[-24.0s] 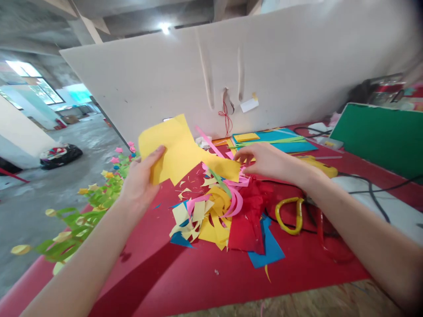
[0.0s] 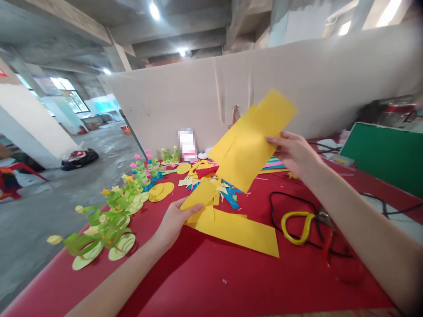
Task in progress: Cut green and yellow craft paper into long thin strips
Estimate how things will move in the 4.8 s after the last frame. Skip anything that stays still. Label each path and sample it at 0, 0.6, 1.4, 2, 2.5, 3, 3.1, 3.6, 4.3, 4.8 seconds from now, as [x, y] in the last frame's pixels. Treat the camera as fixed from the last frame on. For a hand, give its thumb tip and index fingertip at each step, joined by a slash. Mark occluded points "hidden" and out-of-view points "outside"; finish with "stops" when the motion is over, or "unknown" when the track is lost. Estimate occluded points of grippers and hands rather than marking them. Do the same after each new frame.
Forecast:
wide yellow paper sheets: [251, 141] [252, 166] [258, 178] [256, 159] [222, 147] [242, 152] [246, 154] [269, 160] stops
small folded yellow paper: [200, 197] [199, 201] [202, 204] [201, 205] [201, 206] [201, 206] [201, 206] [202, 205] [206, 188] [218, 166]
long yellow paper strips: [237, 232] [238, 238] [241, 247] [239, 250] [239, 253] [238, 253] [237, 253] [237, 256] [229, 240] [225, 243]
left hand: [203, 205]/[204, 199] [202, 205]/[204, 204] [206, 209]/[206, 207] [204, 210]/[205, 208] [203, 210]/[205, 211] [203, 210]/[206, 211] [203, 210]/[206, 211] [203, 211]/[206, 211] [194, 202]/[200, 194] [195, 204]/[202, 203]
right hand: [267, 139]/[264, 132] [262, 157]/[260, 156] [263, 155]/[262, 157] [271, 143]/[265, 140] [234, 130]/[234, 131] unknown

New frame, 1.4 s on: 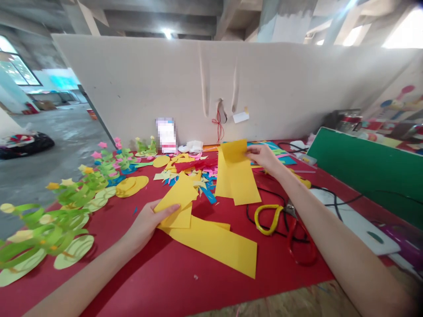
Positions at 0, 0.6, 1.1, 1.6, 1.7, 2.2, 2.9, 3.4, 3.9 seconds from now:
wide yellow paper sheets: [236, 173] [235, 154] [202, 140] [222, 147] [226, 148] [247, 155] stops
small folded yellow paper: [177, 200] [176, 200] [176, 202] [176, 202] [176, 202] [177, 201] [182, 183] [196, 160] [183, 180]
long yellow paper strips: [215, 242] [213, 245] [212, 248] [211, 249] [211, 249] [210, 251] [203, 237] [198, 240] [196, 249]
left hand: [181, 205]/[182, 203] [178, 206]/[180, 204] [178, 206]/[181, 207] [178, 206]/[181, 207] [178, 206]/[182, 207] [178, 207]/[181, 207] [167, 198]/[175, 189] [169, 200]/[177, 199] [179, 205]/[165, 178]
right hand: [243, 151]/[242, 153] [250, 140]/[245, 136] [217, 124]/[216, 125] unknown

